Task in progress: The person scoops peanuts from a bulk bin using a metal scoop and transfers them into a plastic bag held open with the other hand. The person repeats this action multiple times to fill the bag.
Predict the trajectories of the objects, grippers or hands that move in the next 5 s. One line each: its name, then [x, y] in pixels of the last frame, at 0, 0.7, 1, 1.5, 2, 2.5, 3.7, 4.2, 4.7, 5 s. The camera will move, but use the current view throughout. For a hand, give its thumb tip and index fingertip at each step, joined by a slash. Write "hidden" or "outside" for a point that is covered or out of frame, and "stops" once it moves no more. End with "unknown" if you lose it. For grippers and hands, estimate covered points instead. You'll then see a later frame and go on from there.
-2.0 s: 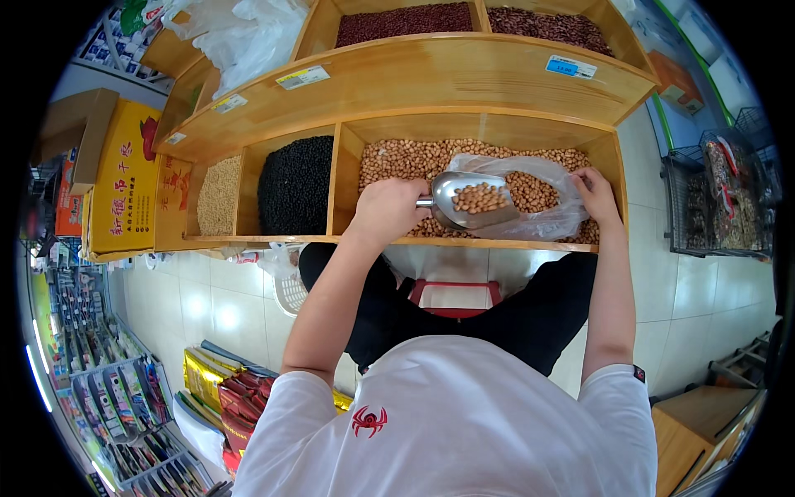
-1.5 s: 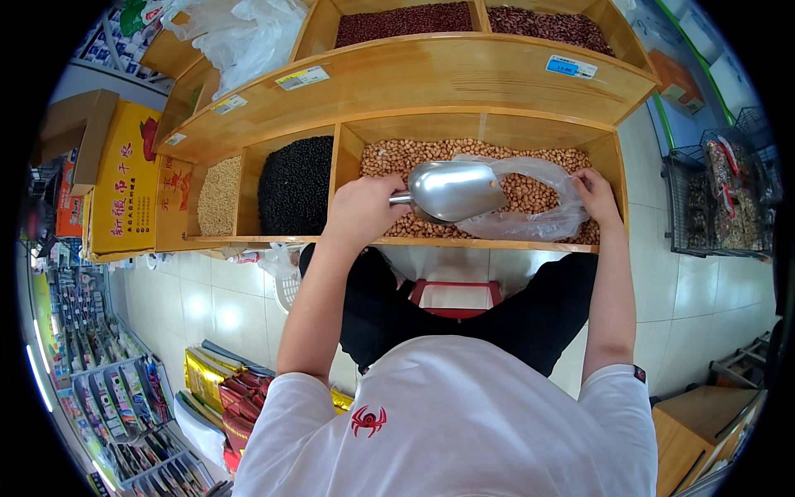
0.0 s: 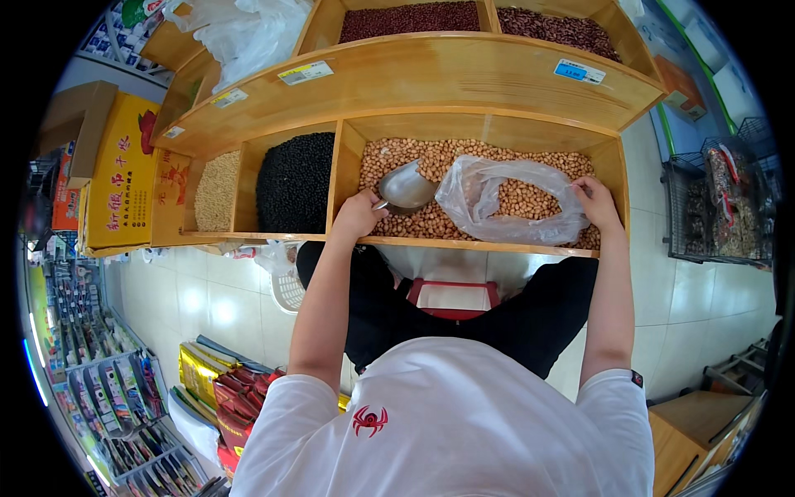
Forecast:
metal scoop: [405, 189] [408, 158] [414, 157] [446, 186] [472, 200] [411, 161] [416, 183] [426, 162] [440, 158] [463, 182]
clear plastic bag of peanuts: [512, 200] [512, 200] [512, 200] [524, 203] [529, 202] [512, 199] [513, 200] [513, 201] [515, 202] [529, 208]
left hand: [385, 213]/[374, 205] [387, 200]/[372, 194] [387, 197]/[373, 191] [397, 205]/[392, 191] [427, 205]/[423, 194] [381, 199]/[369, 188] [404, 208]/[388, 205] [406, 202]/[387, 196] [408, 198]/[394, 192] [410, 203]/[402, 190]

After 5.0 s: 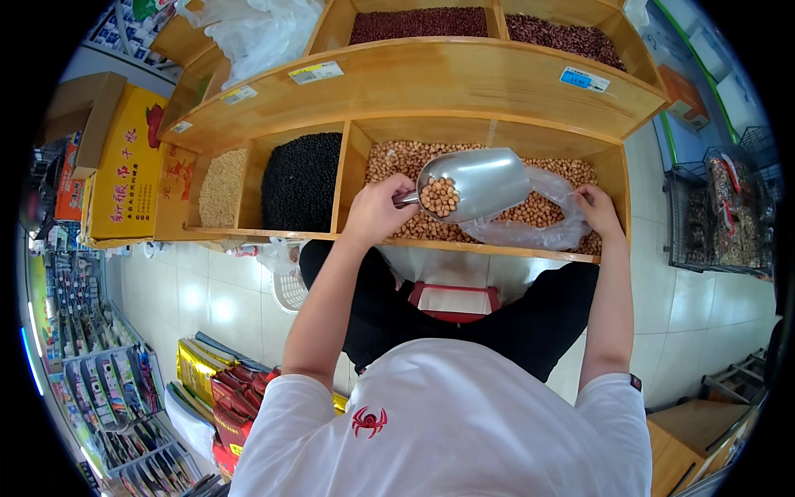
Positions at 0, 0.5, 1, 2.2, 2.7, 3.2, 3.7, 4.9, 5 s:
metal scoop: [468, 185] [476, 202] [432, 169] [420, 183] [431, 166] [435, 155] [477, 186] [410, 173] [404, 181]
clear plastic bag of peanuts: [532, 214] [533, 209] [517, 206] [516, 205] [518, 205] [517, 205] [531, 214] [516, 204] [515, 204]
left hand: [415, 205]/[408, 191] [436, 210]/[431, 197] [400, 199]/[388, 189] [410, 210]/[392, 204] [410, 205]/[392, 199] [410, 198]/[398, 193] [429, 209]/[424, 193] [378, 199]/[370, 191] [373, 203]/[366, 196]

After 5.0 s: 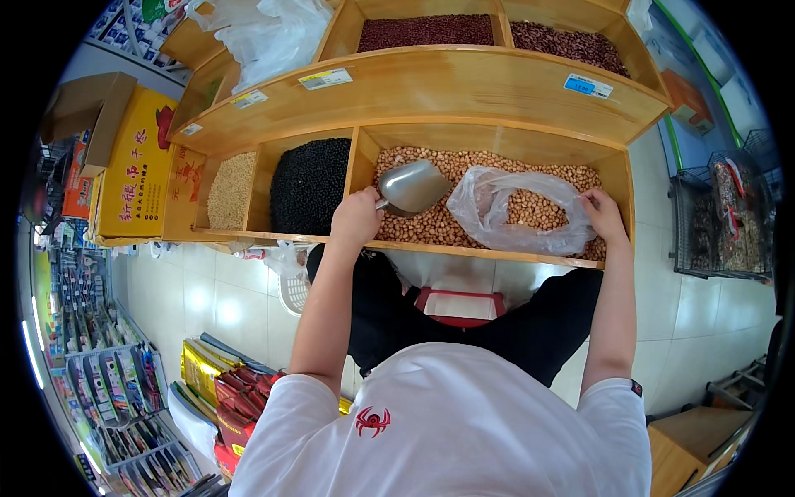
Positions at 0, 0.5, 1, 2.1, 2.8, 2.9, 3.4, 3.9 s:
metal scoop: [411, 186] [427, 195] [432, 177] [466, 184] [479, 199] [468, 190] [423, 192] [431, 188]
clear plastic bag of peanuts: [520, 210] [522, 211] [523, 211] [531, 215] [539, 217] [534, 217] [522, 211] [522, 211]
left hand: [380, 208]/[374, 201] [409, 217]/[401, 209] [407, 210]/[396, 202] [419, 207]/[412, 195] [438, 206]/[431, 192] [425, 202]/[417, 188] [402, 209]/[390, 201] [417, 214]/[406, 206]

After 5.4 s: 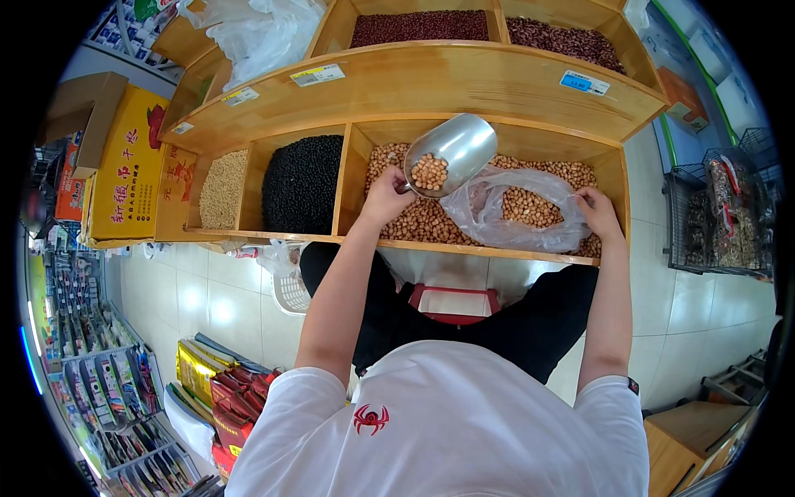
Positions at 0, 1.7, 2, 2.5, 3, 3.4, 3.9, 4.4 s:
metal scoop: [447, 157] [435, 172] [432, 186] [432, 178] [440, 165] [458, 158] [485, 199] [496, 191]
left hand: [415, 193]/[406, 182] [401, 197]/[389, 190] [406, 204]/[395, 197] [406, 208]/[396, 198] [408, 204]/[398, 192] [418, 194]/[411, 182] [431, 199]/[433, 189] [428, 183]/[432, 174]

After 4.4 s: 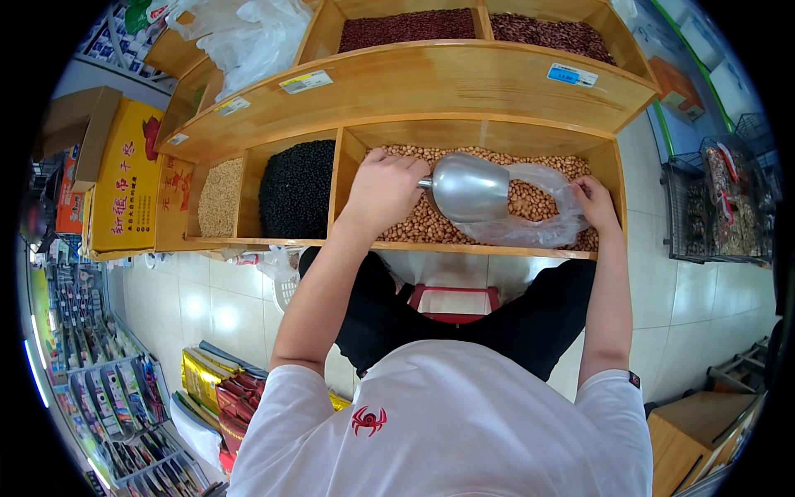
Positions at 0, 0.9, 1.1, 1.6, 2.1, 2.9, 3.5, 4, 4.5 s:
metal scoop: [467, 189] [417, 192] [395, 196] stops
clear plastic bag of peanuts: [525, 209] [513, 204] [520, 202] [539, 194] [566, 208] [541, 203] [538, 203] [550, 186] [526, 203]
left hand: [419, 184]/[422, 175] [403, 196]/[385, 180] [458, 184]/[440, 169] [472, 151]/[471, 141] [507, 226]/[524, 216] [477, 212]/[493, 201] [511, 206]/[528, 179] [492, 164]/[507, 137] [483, 218]/[485, 192]
right hand: [573, 187]/[574, 186] [580, 182]/[586, 169] [585, 183]/[598, 165] [620, 175]/[616, 174] [667, 150]/[658, 141] [611, 183]/[605, 166] [576, 157]/[568, 153] [631, 159]/[619, 155] [556, 212]/[545, 196]

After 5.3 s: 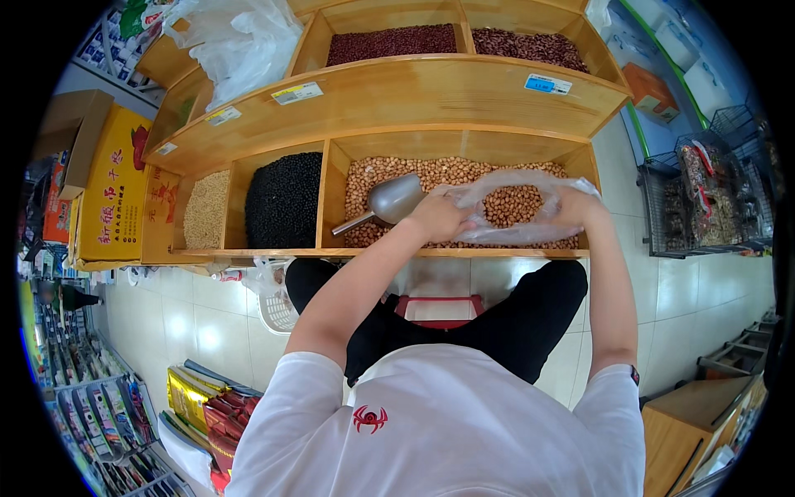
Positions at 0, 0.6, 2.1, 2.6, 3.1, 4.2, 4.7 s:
metal scoop: [393, 199] [393, 199] [402, 192] [407, 184] [418, 169] [471, 192] [412, 162]
clear plastic bag of peanuts: [514, 207] [498, 197] [495, 206] [496, 206] [496, 207] [509, 207] [493, 205]
left hand: [468, 226]/[470, 212] [461, 222]/[472, 208] [380, 224]/[372, 215] [385, 221]/[376, 213] [390, 210]/[385, 202] [420, 204]/[421, 192] [373, 203]/[360, 191]
right hand: [543, 222]/[550, 187] [520, 203]/[514, 177] [549, 183]/[553, 182] stops

